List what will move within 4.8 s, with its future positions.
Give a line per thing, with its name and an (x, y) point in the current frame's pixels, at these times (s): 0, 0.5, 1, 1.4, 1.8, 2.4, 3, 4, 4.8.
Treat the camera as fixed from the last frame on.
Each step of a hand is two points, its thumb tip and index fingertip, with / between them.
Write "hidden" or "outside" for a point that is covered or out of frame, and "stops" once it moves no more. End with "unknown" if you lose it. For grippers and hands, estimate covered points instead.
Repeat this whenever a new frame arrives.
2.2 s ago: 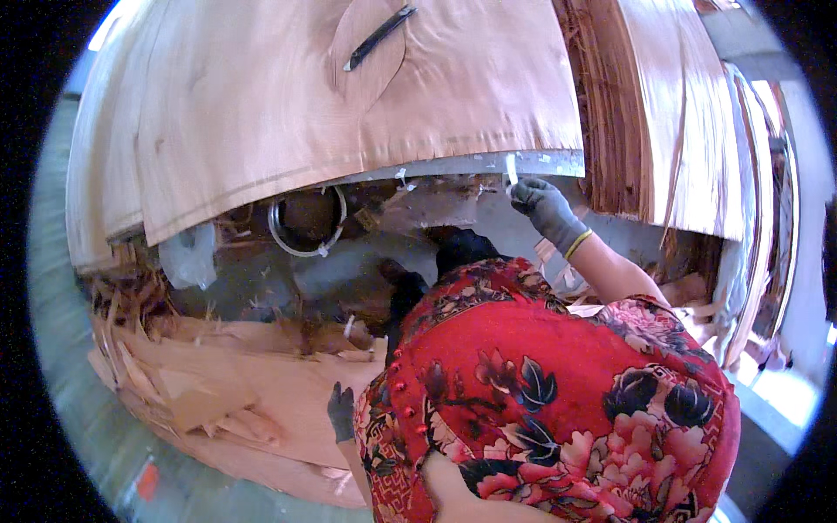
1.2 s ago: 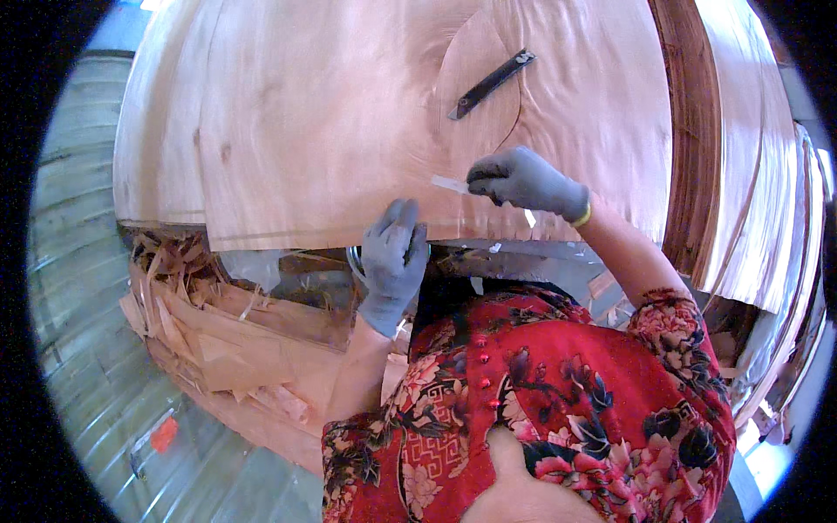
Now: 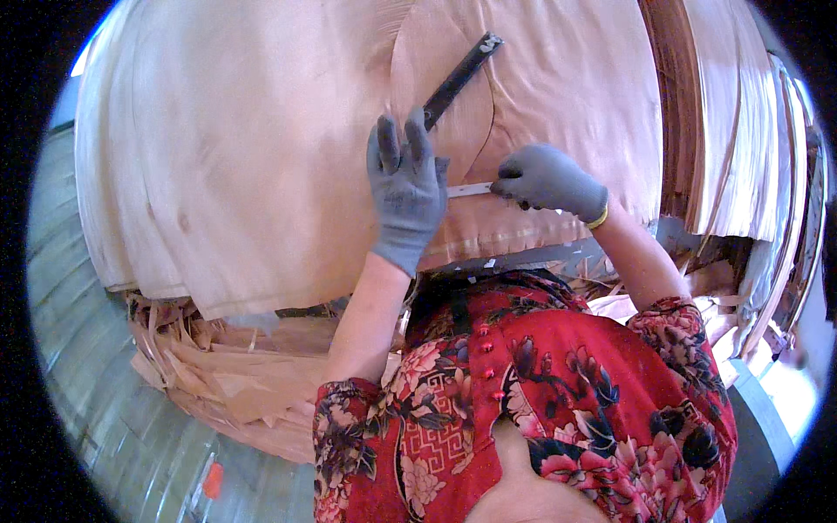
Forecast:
black utility knife: (460, 78) (460, 78) (460, 78) (460, 78) (460, 78) (472, 67) (294, 41) (306, 54) (306, 54)
white tape strip: (468, 190) (473, 189) (483, 188) (474, 189) (465, 191) (452, 193) stops
white tape strip: hidden hidden hidden hidden (542, 83) (589, 135) (572, 121) (458, 1) (427, 9)
left hand: (443, 159)/(417, 114) (466, 153)/(421, 102) (474, 184)/(440, 133) (477, 188)/(449, 133) (484, 183)/(455, 128) (450, 108)/(442, 51) (282, 79)/(265, 54) (433, 77)/(394, 27) (445, 67)/(421, 10)
right hand: (500, 188)/(514, 193) (498, 186)/(509, 190) (493, 185)/(505, 186) (498, 185)/(512, 188) (548, 92)/(564, 104) (589, 144)/(577, 142) (576, 125)/(564, 136) (479, 4)/(479, 17) (444, 4)/(461, 15)

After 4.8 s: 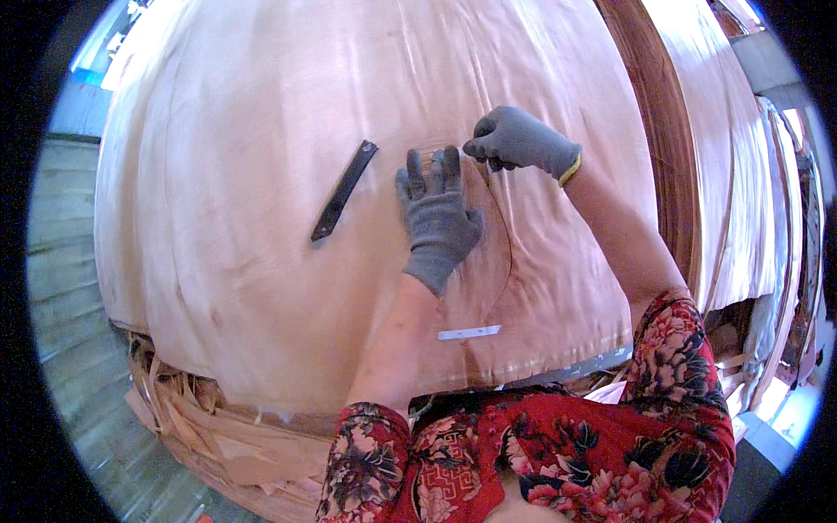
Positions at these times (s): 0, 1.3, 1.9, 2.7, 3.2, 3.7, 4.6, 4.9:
white tape strip: (454, 152) hidden (475, 153) (465, 155) stops
left hand: (467, 207)/(449, 150) (487, 147)/(463, 104) (484, 209)/(478, 153) (491, 215)/(506, 193) (489, 221)/(507, 194) (504, 232)/(507, 196) (354, 422)/(333, 408) (319, 422)/(311, 415)
right hand: (470, 148)/(484, 157) (502, 158)/(506, 161) (577, 244)/(570, 238) (513, 241)/(517, 243) (518, 249)/(534, 259) (513, 237)/(540, 236) (409, 340)/(398, 288) (475, 361)/(468, 334)

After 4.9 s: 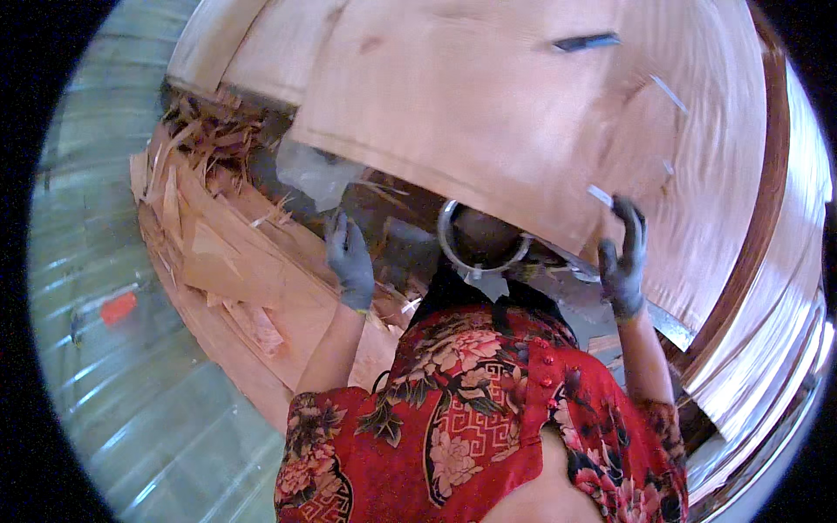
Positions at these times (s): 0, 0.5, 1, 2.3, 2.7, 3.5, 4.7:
long white tape strip: hidden hidden (363, 185) (373, 191) (409, 217) (449, 257) (336, 194)
left hand: (352, 221)/(346, 211) (351, 158)/(366, 177) (350, 172)/(356, 185) (454, 258)/(453, 248) (422, 207)/(434, 204) (442, 251)/(448, 250) (280, 211)/(278, 214)
right hand: (595, 230)/(613, 196) (505, 291)/(501, 274) (433, 247)/(430, 237) (375, 212)/(380, 221) (403, 229)/(400, 228) (459, 267)/(461, 267) (462, 248)/(466, 217)

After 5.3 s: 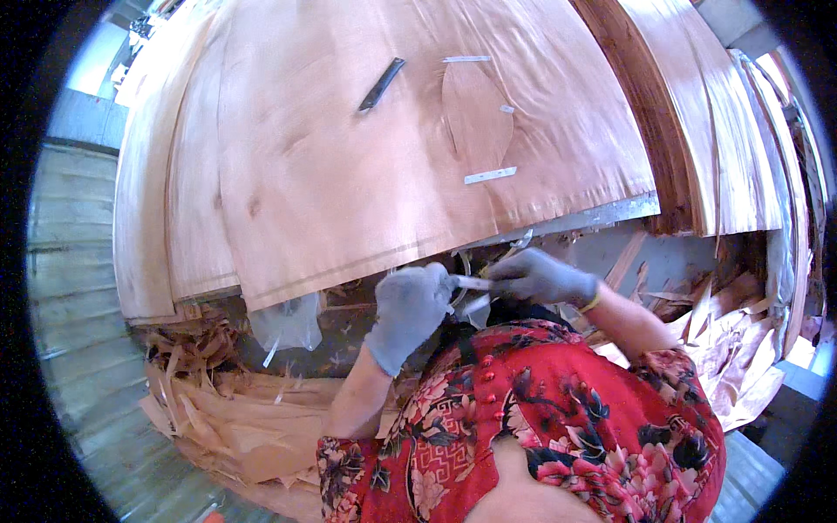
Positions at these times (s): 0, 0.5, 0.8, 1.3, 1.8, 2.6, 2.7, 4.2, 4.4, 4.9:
long white tape strip: (473, 282) (593, 178) (524, 204) (504, 147) (508, 156) (489, 146) (491, 145) (495, 138) (496, 138) (444, 137)
left hand: (451, 280)/(437, 285) (503, 221)/(494, 224) (472, 201)/(468, 210) (457, 183)/(440, 152) (452, 185)/(427, 143) (451, 169)/(434, 146) (453, 170)/(437, 147) (445, 168)/(429, 136) (445, 168)/(431, 135) (441, 165)/(424, 131)
right hand: (495, 288)/(492, 288) (519, 223)/(498, 203) (515, 195)/(517, 197) (498, 126)/(504, 143) (475, 135)/(478, 141) (454, 127)/(457, 135) (454, 127)/(458, 135) (443, 132)/(464, 133) (444, 135)/(465, 134) (456, 135)/(476, 122)

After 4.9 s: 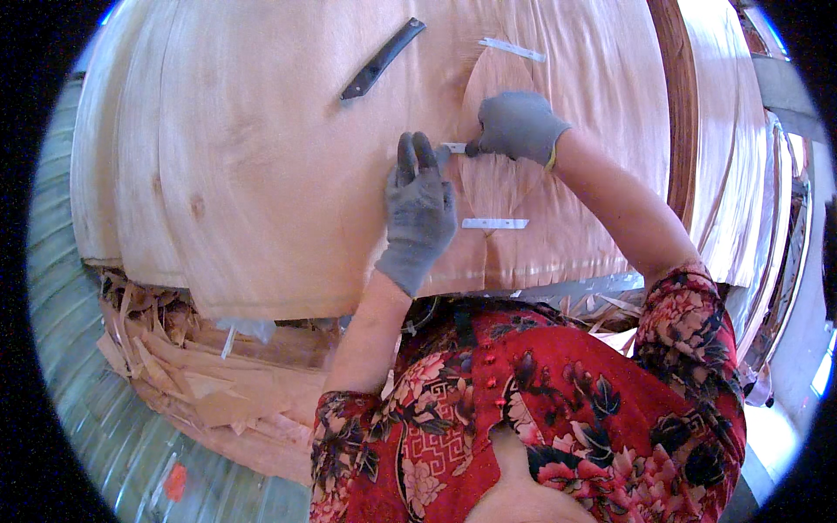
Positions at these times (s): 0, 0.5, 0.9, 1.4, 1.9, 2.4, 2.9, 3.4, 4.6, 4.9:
long white tape strip: (455, 148) (580, 183) (638, 192) (638, 236) (619, 228) (621, 232) (623, 235) (615, 230) (629, 207) (617, 222)
left hand: (441, 183)/(433, 138) (483, 109)/(459, 61) (487, 150)/(475, 103) (518, 195)/(484, 127) (529, 201)/(494, 134) (533, 205)/(511, 142) (531, 201)/(514, 146) (521, 204)/(523, 167) (538, 217)/(539, 176) (539, 215)/(540, 179)
right hand: (472, 148)/(500, 134) (488, 173)/(494, 172) (675, 250)/(674, 244) (658, 222)/(654, 212) (550, 181)/(544, 169) (714, 259)/(715, 251) (553, 226)/(559, 213) (541, 217)/(542, 207) (547, 189)/(562, 201) (557, 221)/(558, 221)

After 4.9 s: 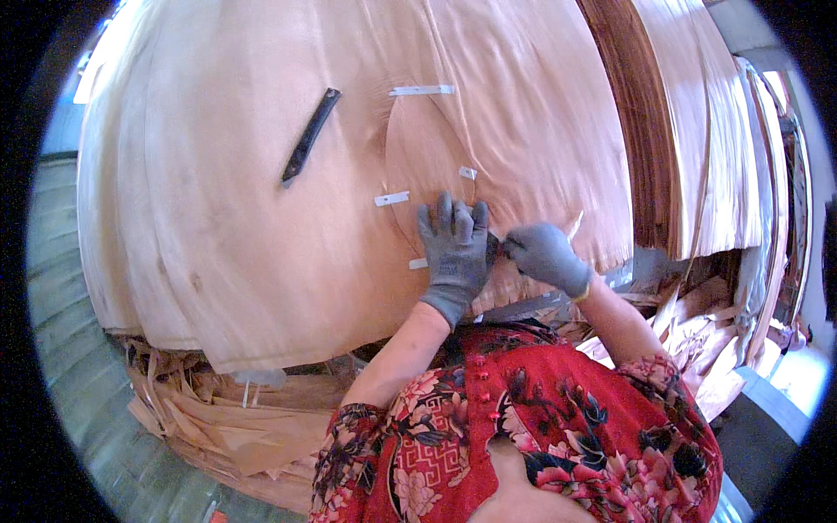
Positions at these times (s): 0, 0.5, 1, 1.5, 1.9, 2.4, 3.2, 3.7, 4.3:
long white tape strip: (575, 226) (452, 141) (455, 141) (490, 153) (518, 165) (514, 160) (421, 329) (333, 390) (452, 364)
left hand: (492, 239)/(482, 205) (492, 251)/(482, 207) (454, 178)/(435, 134) (477, 110)/(446, 73) (479, 120)/(457, 71) (479, 159)/(425, 120) (430, 342)/(432, 322) (314, 390)/(318, 381) (447, 363)/(457, 359)
right hand: (512, 240)/(515, 239) (466, 138)/(487, 139) (471, 136)/(496, 129) (490, 155)/(495, 157) (524, 172)/(524, 190) (521, 164)/(523, 185) (437, 345)/(425, 330) (358, 394)/(359, 386) (486, 363)/(486, 347)

